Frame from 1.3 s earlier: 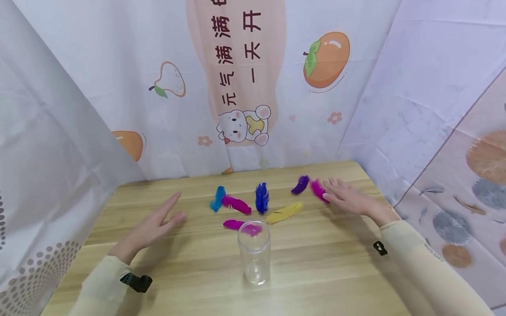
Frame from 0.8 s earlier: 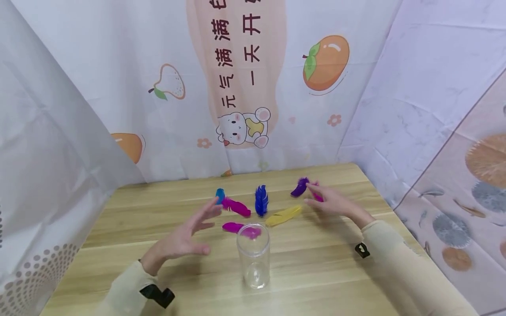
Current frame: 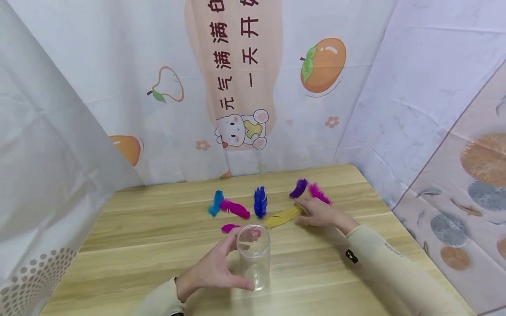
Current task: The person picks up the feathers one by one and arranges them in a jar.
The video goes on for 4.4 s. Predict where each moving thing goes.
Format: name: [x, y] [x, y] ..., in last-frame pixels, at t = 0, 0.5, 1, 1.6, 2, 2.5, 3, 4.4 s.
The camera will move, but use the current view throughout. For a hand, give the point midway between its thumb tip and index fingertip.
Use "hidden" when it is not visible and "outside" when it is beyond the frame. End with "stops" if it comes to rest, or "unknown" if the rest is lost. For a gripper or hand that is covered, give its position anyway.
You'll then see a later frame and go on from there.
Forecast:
yellow feather: [283, 217] [280, 217] [280, 215] [280, 213] [280, 211] [279, 205] [282, 205] [279, 209]
right hand: [294, 211] [291, 214] [293, 216] [293, 215] [292, 212] [291, 204] [286, 205] [277, 201]

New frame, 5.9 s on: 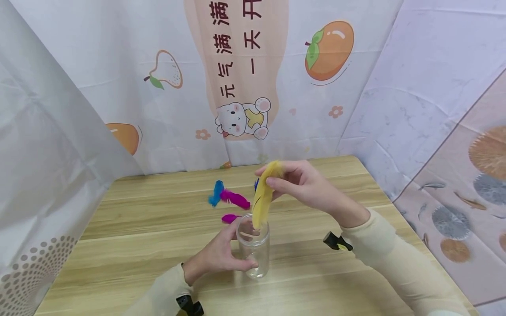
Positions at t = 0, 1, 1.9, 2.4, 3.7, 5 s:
yellow feather: [263, 195] [254, 213] [253, 222] [255, 229] [254, 251] [254, 251]
right hand: [259, 181] [252, 205] [250, 214] [250, 217] [241, 185] [234, 205]

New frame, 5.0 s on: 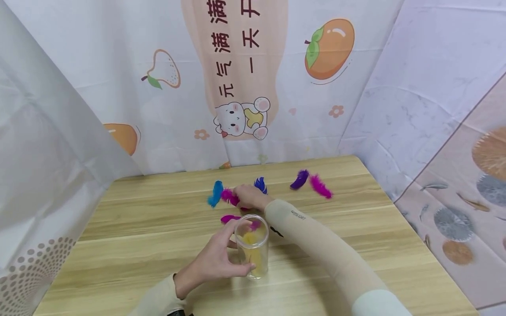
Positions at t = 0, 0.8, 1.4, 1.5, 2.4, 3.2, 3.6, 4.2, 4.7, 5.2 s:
magenta feather: [232, 197] [231, 198] [230, 201] [229, 200] [233, 197] [236, 194] [240, 188] [249, 181] [255, 181] [255, 195]
right hand: [233, 206] [235, 206] [230, 201] [228, 199] [230, 204] [233, 203] [237, 197] [246, 193] [252, 195] [252, 208]

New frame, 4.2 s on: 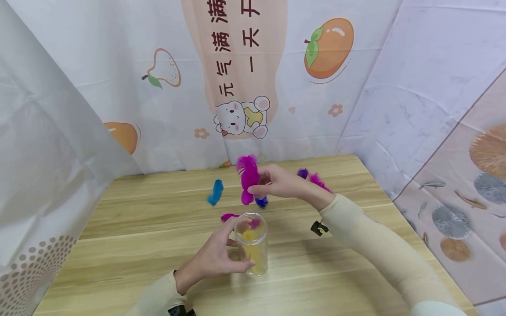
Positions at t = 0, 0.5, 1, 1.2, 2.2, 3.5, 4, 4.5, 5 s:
magenta feather: [249, 179] [256, 179] [255, 193] [255, 195] [253, 202] [258, 255] stops
right hand: [247, 192] [252, 193] [252, 206] [252, 209] [251, 217] [248, 202] [238, 208] [225, 215] [226, 219]

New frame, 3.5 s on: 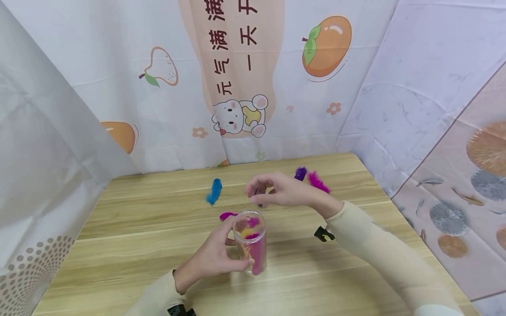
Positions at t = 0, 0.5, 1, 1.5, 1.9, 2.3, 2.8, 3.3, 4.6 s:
magenta feather: [233, 217] [233, 217] [233, 217] [237, 215] [238, 215] [239, 214] [242, 213] [242, 213] [249, 213]
right hand: [247, 201] [237, 207] [224, 214] [224, 218] [227, 222] [224, 217] [226, 218] [228, 216] [231, 204]

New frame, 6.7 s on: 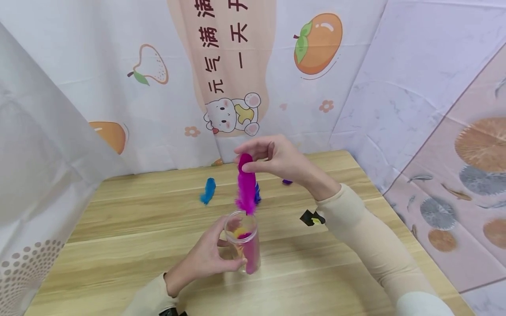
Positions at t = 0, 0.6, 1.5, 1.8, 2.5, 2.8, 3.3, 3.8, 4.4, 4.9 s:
magenta feather: [247, 183] [245, 195] [241, 205] [241, 207] [240, 211] [240, 212] [240, 216] [240, 219] [242, 224] [246, 228]
right hand: [237, 163] [234, 175] [230, 185] [230, 186] [228, 194] [227, 195] [227, 199] [227, 202] [229, 208] [234, 212]

